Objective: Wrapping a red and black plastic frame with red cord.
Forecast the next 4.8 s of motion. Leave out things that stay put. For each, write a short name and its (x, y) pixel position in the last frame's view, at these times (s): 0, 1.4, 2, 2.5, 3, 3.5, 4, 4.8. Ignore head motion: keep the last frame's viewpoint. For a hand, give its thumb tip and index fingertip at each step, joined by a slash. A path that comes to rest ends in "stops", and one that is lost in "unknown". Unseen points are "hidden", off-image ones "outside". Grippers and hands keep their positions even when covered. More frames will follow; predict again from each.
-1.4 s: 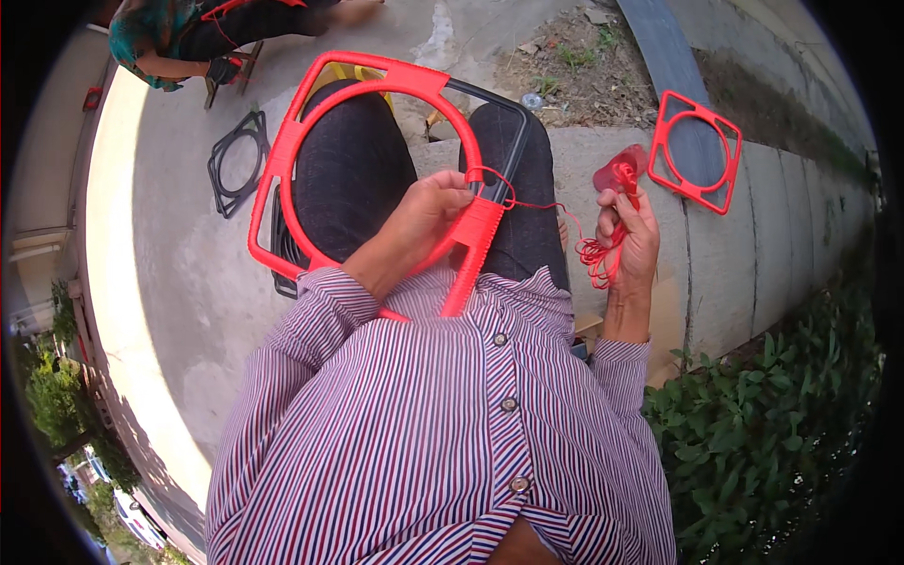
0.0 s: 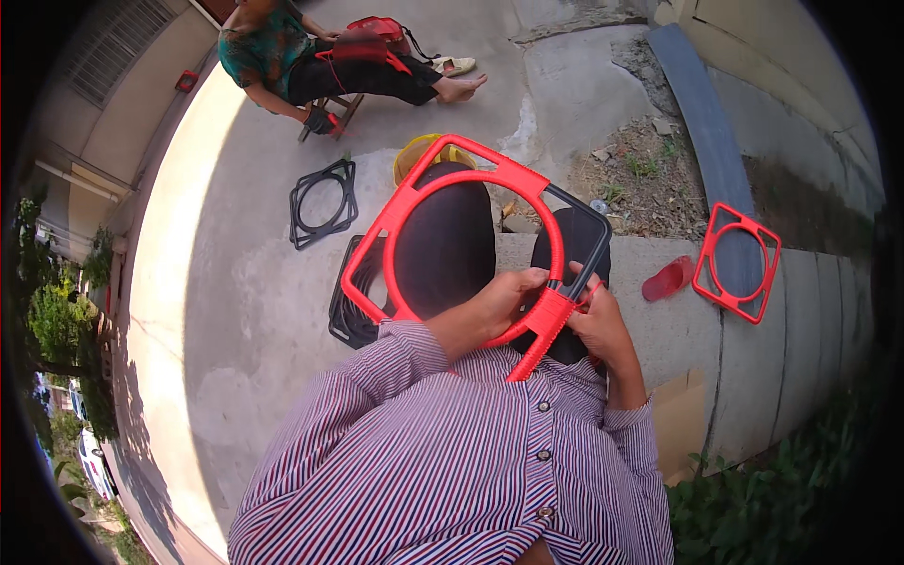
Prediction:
red and black plastic frame: (473, 254) (481, 271) (463, 252) (468, 252) (469, 254) (472, 255) (468, 258) (477, 267)
bundle of red cord: (582, 299) (585, 303) (606, 296) (528, 272) (563, 258) (543, 267) (615, 319) (612, 325)
left hand: (544, 273)/(563, 282) (541, 283)/(561, 291) (537, 273)/(553, 273) (539, 271)/(538, 244) (539, 285)/(544, 278) (547, 292)/(558, 284) (545, 287)/(553, 278) (545, 293)/(540, 288)
right hand: (556, 307)/(571, 266) (595, 308)/(587, 313) (603, 303)/(599, 304) (548, 285)/(544, 270) (590, 299)/(589, 299) (565, 309)/(566, 293) (653, 334)/(656, 329) (594, 312)/(604, 304)

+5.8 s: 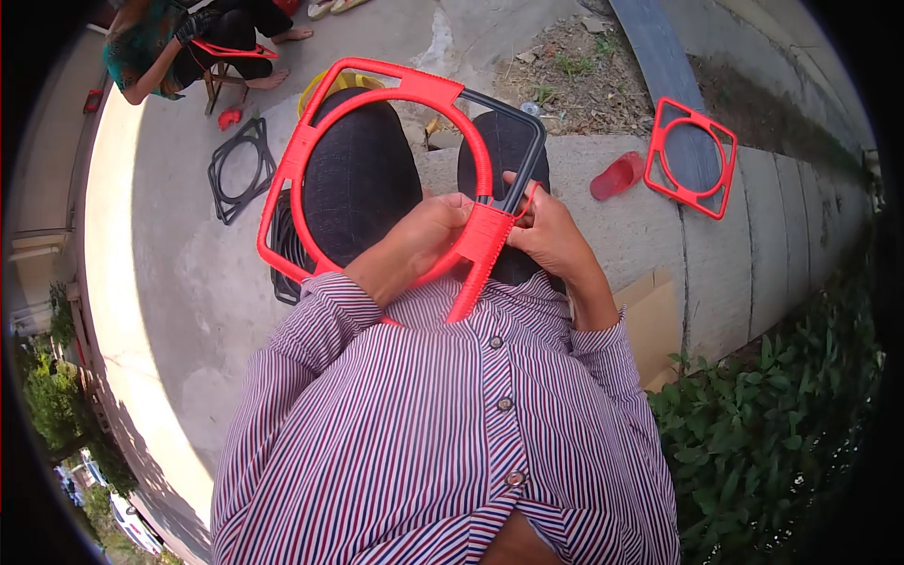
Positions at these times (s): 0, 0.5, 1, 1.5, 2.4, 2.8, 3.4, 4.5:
red and black plastic frame: (400, 189) (392, 187) (392, 186) (394, 188) (386, 188) (393, 188) (386, 188) (381, 190)
bundle of red cord: (524, 206) (507, 196) (642, 252) (621, 246) (579, 262) (458, 187) (529, 212) (705, 262)
left hand: (473, 204)/(482, 204) (445, 176)/(453, 182) (465, 183)/(490, 182) (466, 194)/(490, 191) (461, 198)/(477, 189) (461, 182)/(461, 157) (466, 210)/(480, 196) (462, 185)/(473, 193)
right hand: (499, 225)/(508, 175) (533, 212)/(530, 202) (664, 207)/(649, 203) (611, 222)/(611, 232) (573, 240)/(569, 247) (492, 182)/(485, 160) (548, 220)/(553, 222) (732, 241)/(724, 232)

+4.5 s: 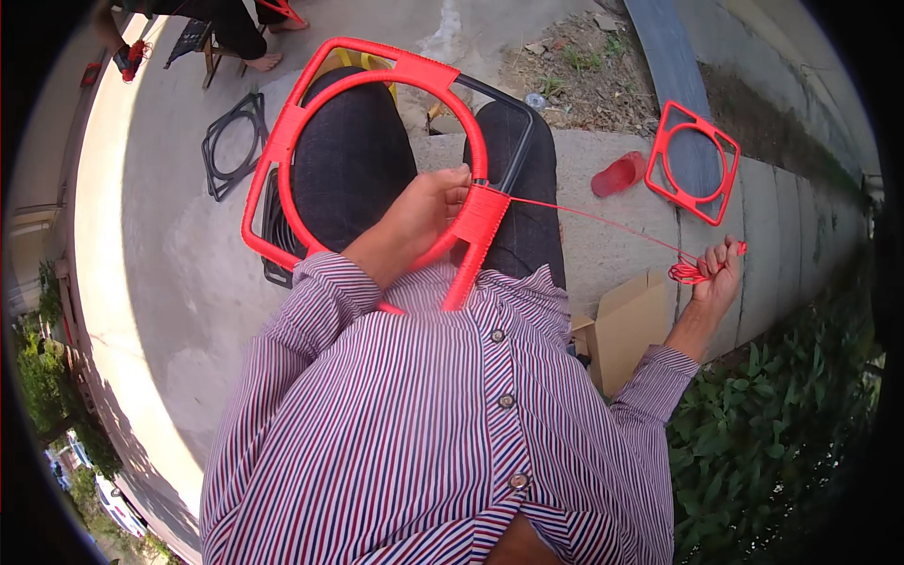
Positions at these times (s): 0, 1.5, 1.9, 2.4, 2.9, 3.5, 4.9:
bundle of red cord: (702, 266) (665, 238) (570, 209) (560, 247) (487, 171) (489, 172) (580, 240)
left hand: (467, 172)/(478, 181) (469, 168)/(484, 159) (473, 183)/(494, 189) (474, 195)/(491, 189) (469, 159)/(472, 145) (472, 197)/(486, 180) (477, 189)/(486, 186)
right hand: (730, 247)/(722, 238) (696, 207)/(685, 202) (548, 201)/(548, 212) (548, 240)/(547, 257) (503, 171)/(502, 155) (529, 210)/(533, 205) (563, 222)/(569, 213)

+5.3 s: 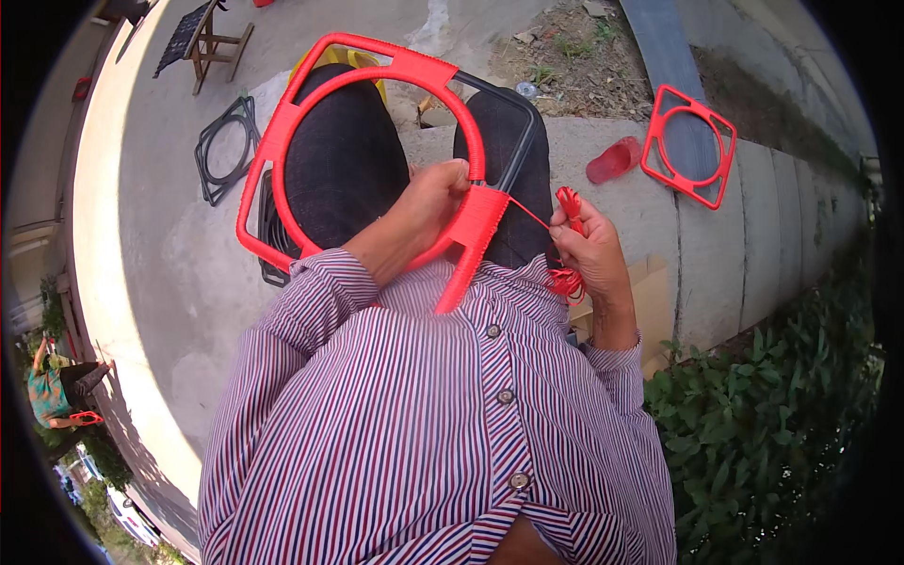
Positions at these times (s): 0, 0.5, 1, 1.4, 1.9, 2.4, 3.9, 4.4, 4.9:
bundle of red cord: (569, 242) (633, 251) (513, 195) (521, 182) (601, 208) (554, 219) (503, 143) (485, 140) (654, 269)
left hand: (464, 179)/(472, 176) (463, 166)/(481, 171) (452, 173)/(462, 165) (443, 157)/(454, 151) (458, 159)/(488, 162) (464, 185)/(484, 182) (473, 172)/(478, 163) (478, 169)/(485, 162) (468, 182)/(481, 167)
right hand: (561, 224)/(562, 215) (646, 243)/(635, 222) (523, 179)/(536, 143) (546, 204)/(550, 196) (604, 190)/(590, 189) (541, 214)/(543, 234) (534, 175)/(535, 176) (501, 187)/(501, 181) (704, 241)/(698, 234)

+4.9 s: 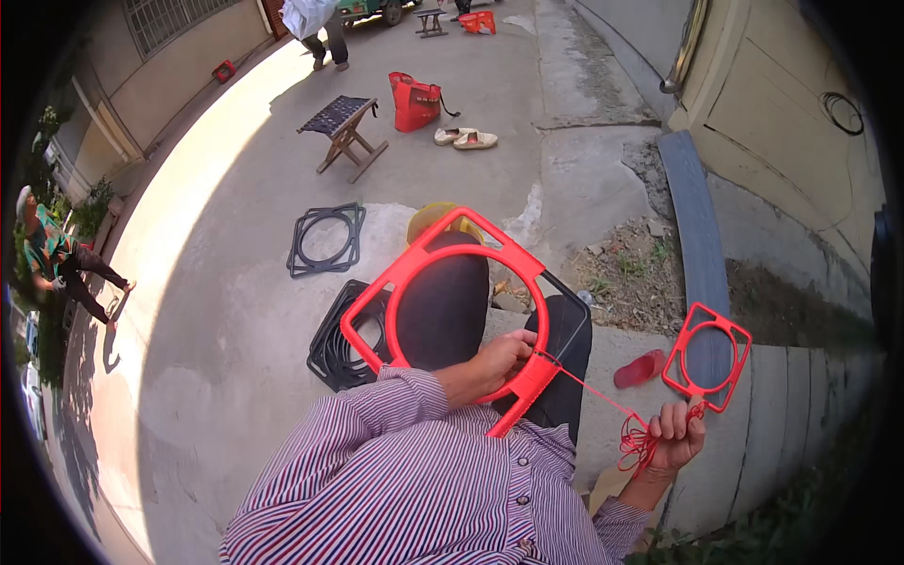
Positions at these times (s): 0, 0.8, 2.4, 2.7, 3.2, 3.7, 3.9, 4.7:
red and black plastic frame: (466, 318) (472, 321) (498, 317) (505, 318) (509, 319) (517, 317) (521, 317) (524, 318)
bundle of red cord: (653, 435) (576, 385) (582, 377) (586, 375) (585, 382) (592, 381) (594, 385) (600, 383)
left hand: (528, 352)/(540, 343) (540, 349)/(537, 356) (408, 196)/(412, 186) (234, 152)/(240, 151) (209, 164)/(214, 163) (201, 185)/(208, 184) (200, 211)/(207, 211) (177, 239)/(157, 245)
right hand: (695, 412)/(691, 408) (567, 368)/(570, 367) (579, 343)/(579, 343) (584, 342)/(584, 342) (587, 347)/(585, 347) (593, 347)/(594, 351) (593, 348)/(593, 347) (599, 346)/(590, 340)

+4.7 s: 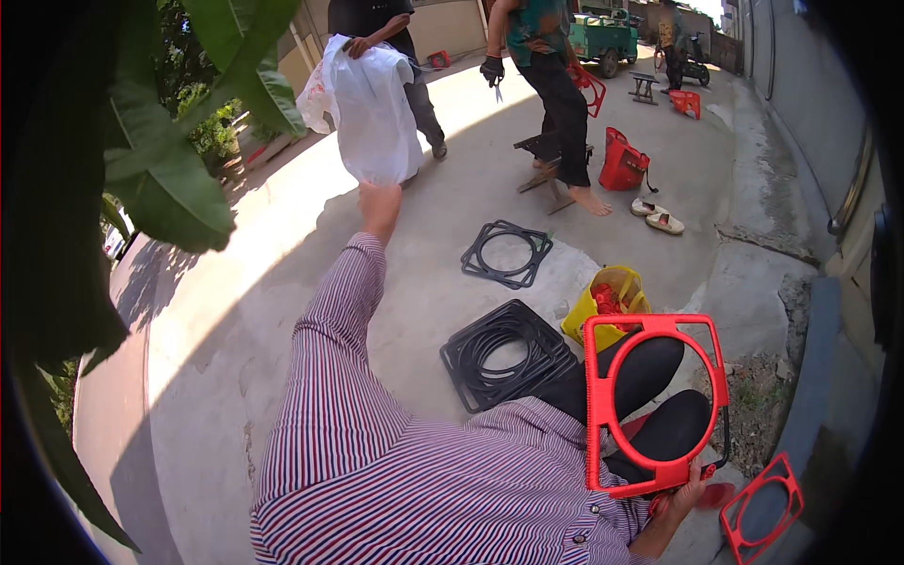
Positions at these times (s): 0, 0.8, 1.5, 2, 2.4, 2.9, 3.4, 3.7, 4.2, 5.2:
red and black plastic frame: (658, 404) (666, 402) (668, 400) (671, 394) (667, 395) (677, 399) (662, 401) (654, 404) (647, 379) (630, 375)
bundle of red cord: (681, 489) (686, 494) (684, 495) (688, 492) (684, 493) (689, 498) (679, 497) (677, 496) (680, 461) (673, 452)
white woven sack: (373, 113) (365, 225) (367, 300) (353, 324) (444, 388) (416, 387) (429, 382) (429, 373) (528, 370) (528, 370)
left hand: (392, 186)/(367, 179) (334, 167)/(277, 156) (273, 221)/(255, 214) (321, 327)/(318, 309) (401, 428)/(411, 432) (379, 450)/(381, 440) (366, 378)/(344, 354) (422, 429)/(415, 411) (635, 361)/(641, 360) (658, 418)/(666, 428)
right hand: (698, 456)/(693, 448) (700, 462)/(697, 452) (705, 460)/(701, 460) (710, 454)/(706, 450) (703, 455)/(699, 454) (710, 464)/(707, 459) (703, 457)/(699, 460) (701, 461)/(693, 466) (693, 431)/(684, 431) (675, 426)/(668, 423)

